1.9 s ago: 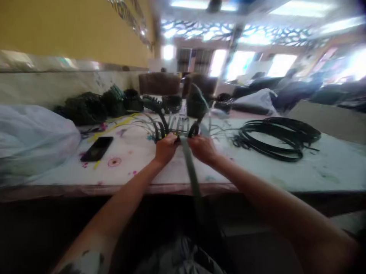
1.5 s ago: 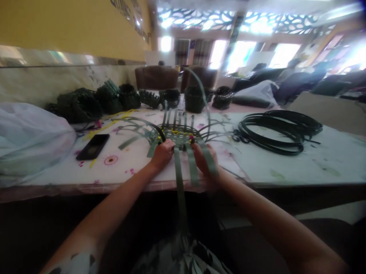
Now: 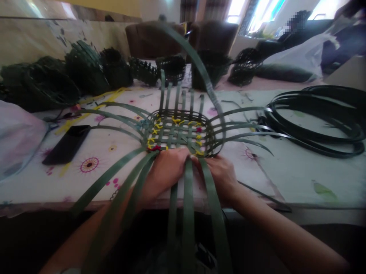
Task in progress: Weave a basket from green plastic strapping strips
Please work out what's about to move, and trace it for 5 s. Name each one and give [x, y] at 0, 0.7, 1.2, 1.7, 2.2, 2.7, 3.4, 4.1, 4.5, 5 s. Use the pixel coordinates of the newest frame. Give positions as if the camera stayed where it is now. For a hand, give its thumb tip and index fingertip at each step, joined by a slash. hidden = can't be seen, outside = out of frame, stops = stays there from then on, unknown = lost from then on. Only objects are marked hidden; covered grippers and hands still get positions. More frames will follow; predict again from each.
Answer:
thin green weaving strip: [246, 186] [228, 185] [241, 188] [244, 166] outside [222, 228] [235, 165] [207, 161] [203, 160] hidden
left hand: [187, 159]/[188, 162] [189, 158]/[192, 160] [186, 160]/[189, 162] [187, 163]/[190, 163] [188, 157]/[187, 154] [189, 157]/[184, 156] [189, 159]/[187, 159] [191, 159]/[187, 161] [192, 160]/[187, 160] [168, 181]/[177, 167]
right hand: [198, 165]/[196, 168] [233, 188]/[241, 201] [250, 197]/[248, 205] [258, 173]/[253, 173] unknown

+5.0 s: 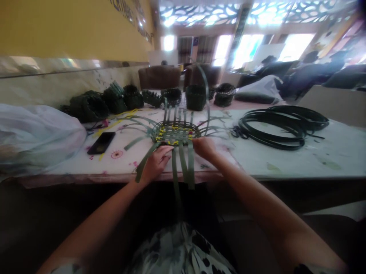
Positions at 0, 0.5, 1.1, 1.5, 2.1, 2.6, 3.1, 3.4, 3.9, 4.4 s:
partly woven green strapping basket: [176, 134] [176, 127] [180, 122] [179, 125] [184, 123] [185, 121] [181, 114] [182, 114] [185, 114] [188, 116]
thin green weaving strip: hidden hidden hidden hidden hidden [209, 123] [221, 114] [225, 114] [232, 108] [234, 108]
left hand: [170, 154]/[175, 147] [169, 137]/[171, 129] [175, 125]/[178, 121] [175, 135]/[176, 126] [186, 126]/[186, 123] [188, 116]/[185, 119] [175, 105]/[174, 109] [179, 106]/[177, 111] [183, 107]/[181, 112] [185, 109]/[184, 113]
right hand: [193, 143]/[194, 146] [194, 130]/[194, 131] [192, 124]/[194, 128] [190, 128]/[190, 130] [189, 123]/[191, 124] [192, 109]/[193, 112] [197, 114]/[193, 114] [187, 111]/[184, 111] [193, 114]/[188, 116] [194, 116]/[194, 118]

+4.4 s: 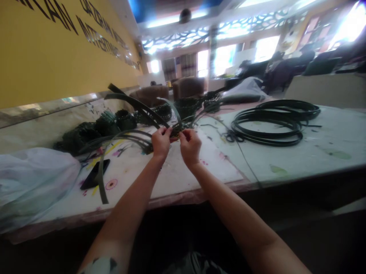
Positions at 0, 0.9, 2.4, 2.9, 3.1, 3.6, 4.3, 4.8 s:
partly woven green strapping basket: [176, 134] [182, 143] [184, 146] stops
thin green weaving strip: [217, 119] [222, 129] [224, 131] [227, 131] [227, 132] [227, 133] [229, 133] [225, 132]
left hand: [171, 127]/[171, 131] [182, 137]/[181, 141] [186, 141]/[186, 146] stops
right hand: [181, 133]/[181, 135] [189, 144]/[190, 146] [194, 147]/[196, 150] [194, 148]/[196, 151] [194, 149]/[197, 152] [193, 149]/[196, 151] [193, 148]/[196, 149] [192, 148]/[195, 148]

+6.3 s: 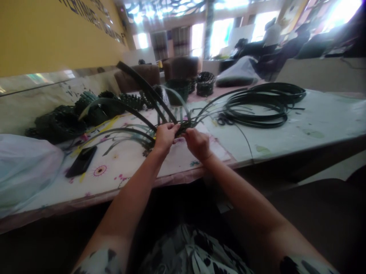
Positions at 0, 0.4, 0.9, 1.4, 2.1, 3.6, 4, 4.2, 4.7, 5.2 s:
partly woven green strapping basket: [176, 130] [176, 132] [170, 132] [168, 131] [170, 132] [170, 131] [171, 129] [170, 129] [165, 133] [165, 132]
thin green weaving strip: [218, 113] [218, 114] [217, 126] [211, 136] [211, 137] [213, 124] [212, 121] [214, 125] [185, 151] [183, 148]
left hand: [179, 124]/[178, 131] [180, 126]/[178, 132] [176, 129]/[174, 135] [175, 140]/[176, 138] [176, 140]/[178, 137] [178, 135]/[181, 131] [182, 133]/[182, 131] [180, 133]/[181, 132] [167, 148]/[170, 146] [164, 149]/[171, 146]
right hand: [184, 134]/[186, 135] [188, 134]/[187, 136] [192, 139]/[195, 143] [191, 139]/[193, 143] [184, 142]/[183, 140] [186, 136]/[182, 130] [185, 134]/[182, 130] [184, 136]/[182, 132] [184, 157]/[181, 158] [180, 149]/[178, 148]

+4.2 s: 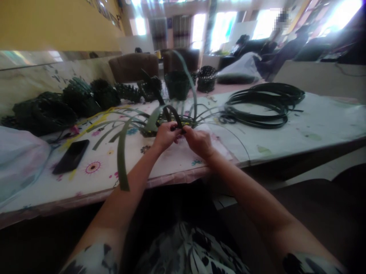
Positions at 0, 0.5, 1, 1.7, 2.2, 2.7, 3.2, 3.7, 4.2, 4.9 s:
partly woven green strapping basket: [172, 126] [165, 129] [165, 129] [163, 129] [161, 129] [160, 131] [161, 129] [162, 132] [161, 131] [164, 131]
thin green weaving strip: [218, 123] [189, 150] [184, 146] [178, 149] [178, 146] [177, 148] [175, 146] [178, 145] [180, 148] [189, 126]
left hand: [182, 130]/[183, 129] [167, 145]/[170, 143] [163, 146]/[171, 143] [160, 147]/[167, 147] [147, 156]/[152, 148] [106, 163]/[110, 154] [167, 148]/[168, 151] [168, 148]/[170, 150] [169, 148]/[169, 149] [168, 149]/[169, 146]
right hand: [186, 133]/[184, 129] [188, 157]/[184, 157] [181, 147]/[179, 145] [179, 149]/[174, 148] [177, 149]/[173, 147] [176, 149]/[174, 147] [175, 149]/[173, 148] [176, 148]/[174, 142] [183, 152]/[180, 148] [198, 122]/[195, 128]

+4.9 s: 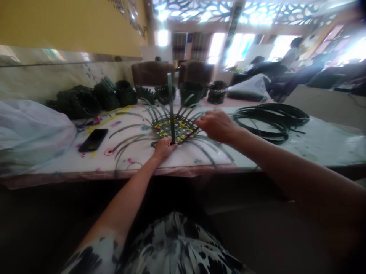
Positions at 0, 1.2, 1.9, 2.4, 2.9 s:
thin green weaving strip: [197, 127] [187, 142] [183, 143] stops
right hand: [205, 125]/[202, 130] [187, 147]/[187, 144] [183, 144]/[182, 146] [181, 145]/[181, 148] [180, 145]/[181, 148]

